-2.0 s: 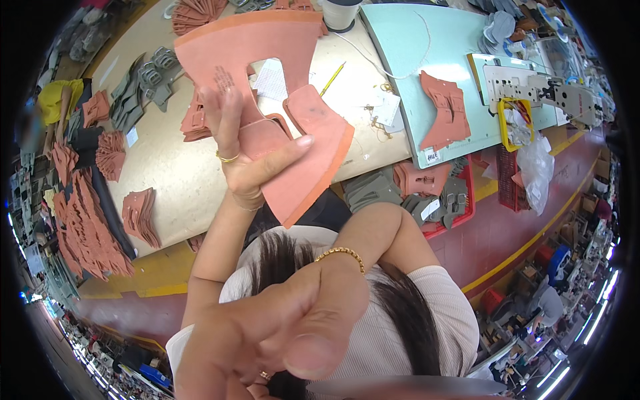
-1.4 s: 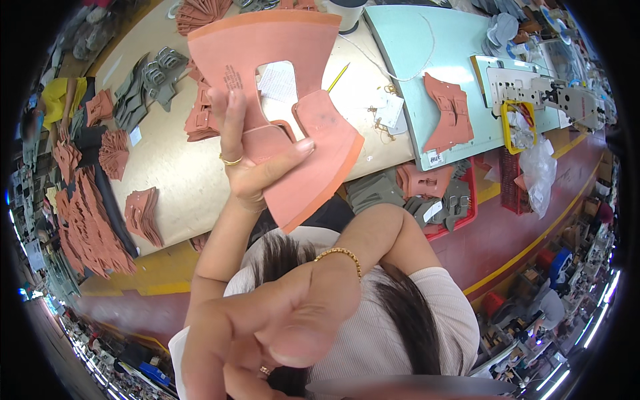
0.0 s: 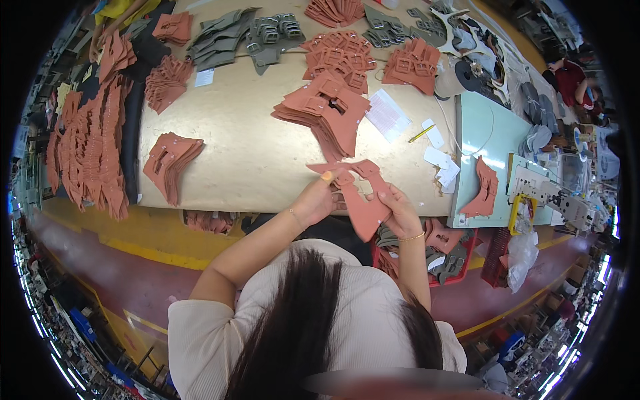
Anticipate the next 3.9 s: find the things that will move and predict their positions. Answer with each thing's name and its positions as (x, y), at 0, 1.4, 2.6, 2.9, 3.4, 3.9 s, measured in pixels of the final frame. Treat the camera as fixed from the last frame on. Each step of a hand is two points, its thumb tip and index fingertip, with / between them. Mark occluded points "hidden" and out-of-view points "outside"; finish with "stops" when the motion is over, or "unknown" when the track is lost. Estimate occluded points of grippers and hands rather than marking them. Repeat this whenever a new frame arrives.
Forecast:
salmon shoe upper: (358, 193) (336, 110) (319, 114) (318, 114) hidden hidden
large stack of salmon shoe uppers: (323, 112) (336, 120) (319, 118) (319, 118) (325, 104) (320, 106)
thin rubber band: hidden hidden (385, 178) (375, 173) (313, 84) (326, 114)
right hand: (382, 192)/(375, 186) (367, 92)/(364, 98) (389, 175)/(392, 174) (379, 172)/(382, 172) (321, 95)/(330, 76) (353, 105)/(337, 70)

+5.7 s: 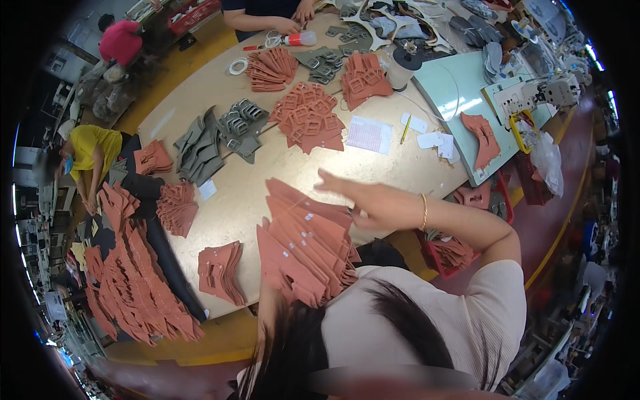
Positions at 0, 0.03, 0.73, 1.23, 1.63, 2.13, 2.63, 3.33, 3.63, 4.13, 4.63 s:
large stack of salmon shoe uppers: (306, 247) (309, 246) (278, 253) (317, 246) (419, 226) (493, 214) (479, 196) (476, 202) stops
thin rubber band: hidden hidden hidden (326, 270) (408, 247) (482, 219) hidden hidden hidden hidden hidden
left hand: (283, 230)/(295, 225) (283, 229)/(295, 224) (232, 210)/(244, 205) (299, 194)/(309, 197) (411, 191)/(412, 203) (504, 189)/(491, 202) (471, 205)/(475, 180) (452, 227)/(461, 204) (423, 243)/(421, 227) (370, 257)/(360, 246) (266, 292)/(249, 294)
right hand: (353, 221)/(321, 179) (351, 213)/(320, 176) (319, 229)/(322, 232) (394, 238)/(385, 227) (451, 225)/(435, 219) (498, 234)/(490, 222) (482, 200)/(485, 207) (481, 216)/(479, 222) (489, 216)/(490, 223) (477, 164)/(481, 159) (393, 198)/(389, 193)

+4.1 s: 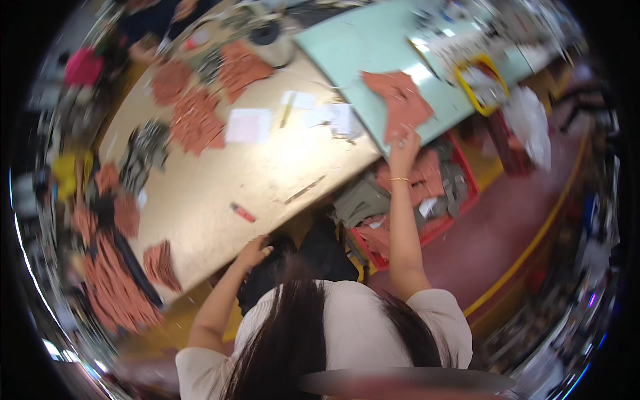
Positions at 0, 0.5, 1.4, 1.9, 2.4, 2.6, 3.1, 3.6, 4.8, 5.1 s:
small stack of salmon shoe uppers: (160, 264) (160, 264) (171, 263) (191, 245) (203, 221) (203, 222) (202, 220) (204, 222) (204, 220) (190, 218)
thin rubber band: hidden hidden hidden hidden (353, 142) (352, 144) (354, 145) (283, 143) (211, 212) (202, 215)
left hand: (271, 249)/(266, 237) (195, 281)/(185, 282) (158, 258)/(171, 258) (170, 244)/(184, 239) (180, 213)/(196, 211) (181, 212)/(198, 210) (185, 211)/(200, 211) (196, 229)/(188, 211) (201, 230)/(207, 215) (189, 245)/(187, 218)
right hand: (395, 135)/(402, 127) (277, 189)/(274, 184) (261, 228)/(262, 223) (337, 169)/(339, 166) (353, 147)/(359, 147) (351, 148)/(357, 150) (357, 143)/(361, 144) (278, 143)/(286, 138) (231, 214)/(207, 201) (220, 199)/(194, 191)

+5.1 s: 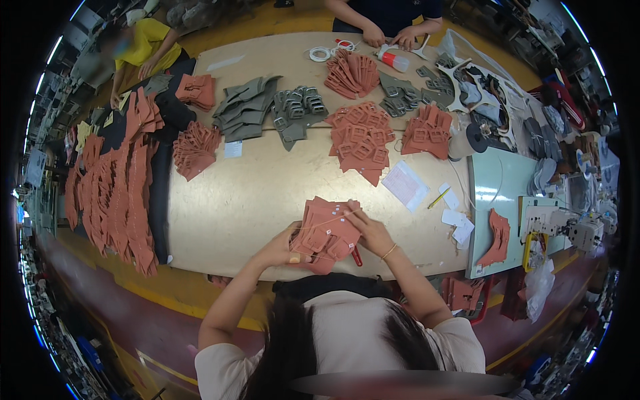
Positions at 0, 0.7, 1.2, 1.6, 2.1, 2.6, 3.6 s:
small stack of salmon shoe uppers: (325, 234) (328, 258) (259, 301) (258, 329) (221, 289) (223, 276) (221, 279)
left hand: (311, 261)/(307, 225) (292, 290)/(291, 252) (246, 303)/(248, 299) (245, 331)/(250, 327) (220, 294)/(222, 289) (219, 267)/(223, 274) (253, 294)/(245, 295)
right hand: (354, 232)/(343, 211) (347, 235)/(327, 228) (335, 247)/(330, 243) (282, 282)/(275, 278) (220, 253)/(215, 243) (219, 255)/(216, 242) (227, 253)/(221, 244)

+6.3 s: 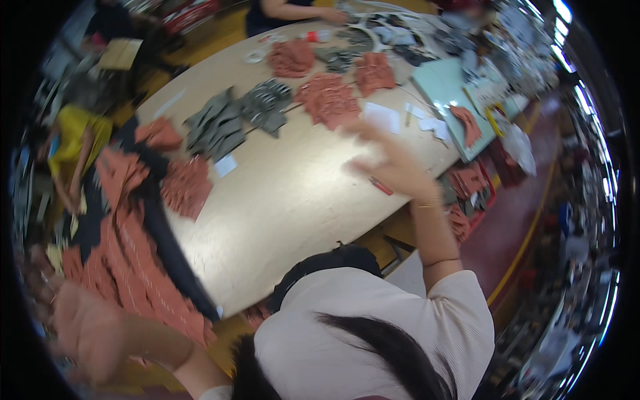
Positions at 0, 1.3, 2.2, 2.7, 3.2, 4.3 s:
stack of gray-green shoe uppers: (214, 126) (228, 128) (270, 179) stops
gray-green shoe upper with buckles: hidden hidden (270, 198) (277, 222) (258, 232) (263, 258)
right hand: (360, 178)/(358, 122) (244, 147)/(248, 145) (284, 208)/(294, 206) (286, 185)/(294, 202) (286, 220)/(277, 197) (262, 244)/(273, 243)

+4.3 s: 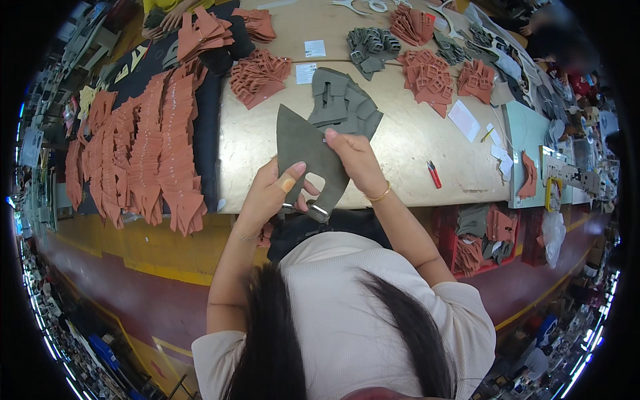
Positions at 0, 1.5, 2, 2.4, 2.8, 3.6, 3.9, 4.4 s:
red thread snips: (434, 174) (309, 161) (307, 163) (304, 177) (305, 168) (304, 173) (296, 174) (290, 174)
gray-green shoe upper with buckles: (310, 160) (288, 171) stops
left hand: (302, 162)/(306, 164) (294, 183)/(290, 161) (297, 186)/(296, 161) stops
right hand: (317, 145)/(325, 154) (323, 170)/(319, 165) (321, 172)/(315, 167) (320, 174)/(314, 172) (321, 172)/(314, 169) (316, 171)/(312, 172) (307, 172)/(306, 174) (306, 171)/(303, 173)

